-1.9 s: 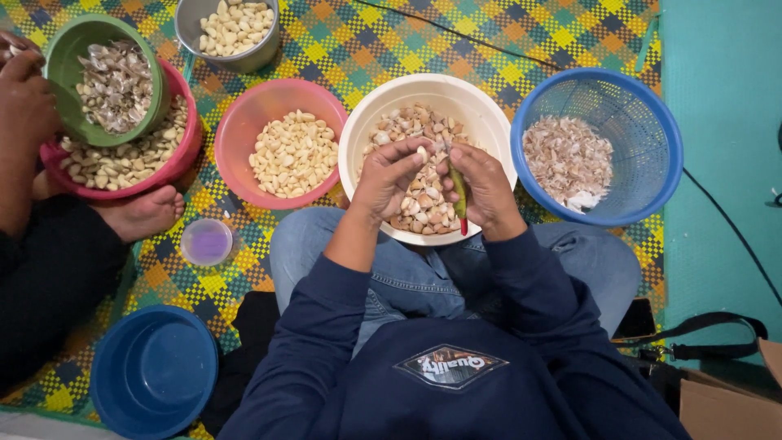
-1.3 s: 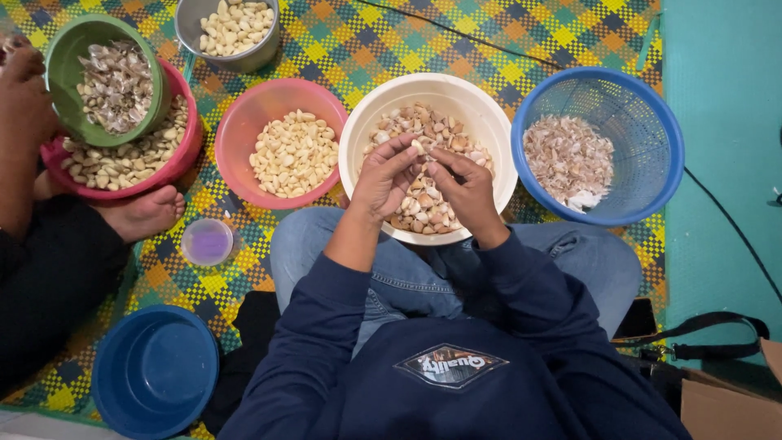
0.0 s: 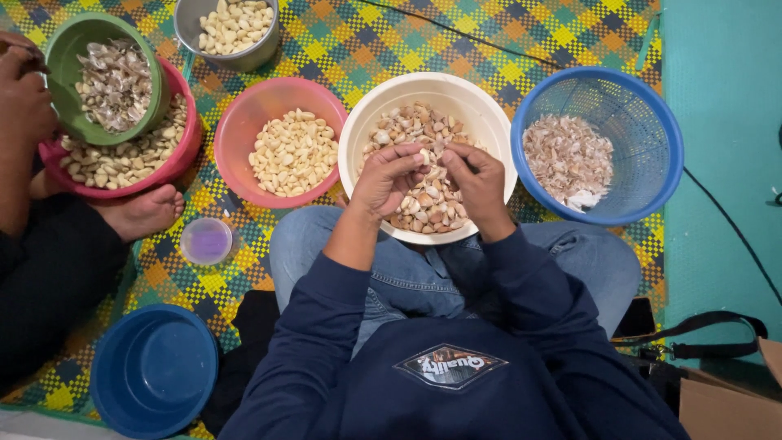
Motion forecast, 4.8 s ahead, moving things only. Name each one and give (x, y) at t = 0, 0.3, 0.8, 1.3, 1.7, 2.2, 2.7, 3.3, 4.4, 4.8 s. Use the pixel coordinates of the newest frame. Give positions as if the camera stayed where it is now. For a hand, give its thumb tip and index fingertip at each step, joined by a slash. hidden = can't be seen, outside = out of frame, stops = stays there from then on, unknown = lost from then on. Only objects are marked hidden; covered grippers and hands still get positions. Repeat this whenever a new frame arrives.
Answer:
garlic clove: (425, 156) (423, 152) (422, 153) (423, 153) (424, 153) (423, 151) (426, 154) (420, 149) (337, 125) (329, 121)
small knife with red and green handle: hidden hidden hidden hidden (484, 188) (472, 196) (462, 203) hidden (453, 244) (449, 234)
left hand: (420, 158)/(419, 148) (417, 156)/(416, 146) (415, 156)/(416, 147) (415, 156)/(415, 147) (414, 156)/(413, 149) (414, 153)/(412, 147) (419, 156)/(418, 148) (414, 151)/(413, 142) (332, 129)/(325, 124) (325, 123)/(317, 119)
right hand: (450, 154)/(447, 144) (442, 161)/(442, 149) (429, 173)/(429, 156) (428, 172)/(428, 157) (428, 170)/(426, 156) (430, 166)/(428, 155) (447, 154)/(442, 144) (569, 113)/(565, 94) (396, 226)/(393, 222) (391, 226)/(389, 220)

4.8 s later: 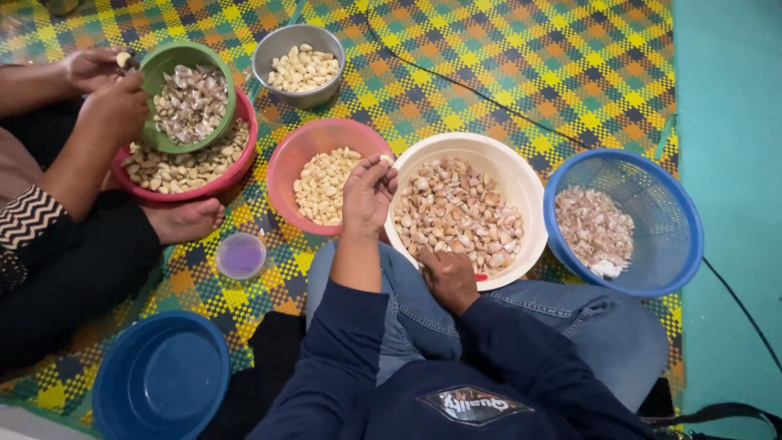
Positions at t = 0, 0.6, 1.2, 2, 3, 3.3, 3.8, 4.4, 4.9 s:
garlic clove: (386, 160) (395, 169) (394, 185) (389, 192) (413, 193) (413, 192) (419, 181) (427, 191) (427, 197)
small knife with red and green handle: (477, 276) hidden hidden hidden (484, 291) (526, 273) hidden hidden hidden
cream bowl of unpeeled garlic: (466, 210) (470, 188) (486, 156) (474, 147) (462, 226) (451, 220) stops
blue colander of garlic skins: (623, 222) (623, 222) (623, 222) (623, 222) (623, 222) (623, 222) (675, 192) (665, 288) (664, 291)
left hand: (383, 161)/(376, 157) (391, 174)/(384, 169) (394, 184)/(386, 180) (387, 187)/(380, 188) (413, 194)/(406, 190) (413, 193)/(408, 189) (411, 188)/(411, 179) (420, 197)/(422, 182) (421, 202)/(422, 190)
right hand: (423, 262)/(422, 255) (422, 243)/(426, 237) (433, 198)/(433, 193) (429, 191)/(439, 193) (425, 299)/(440, 295) (466, 254)/(472, 250) (614, 218)/(628, 203) (613, 331)/(614, 321) (476, 210)/(459, 215)

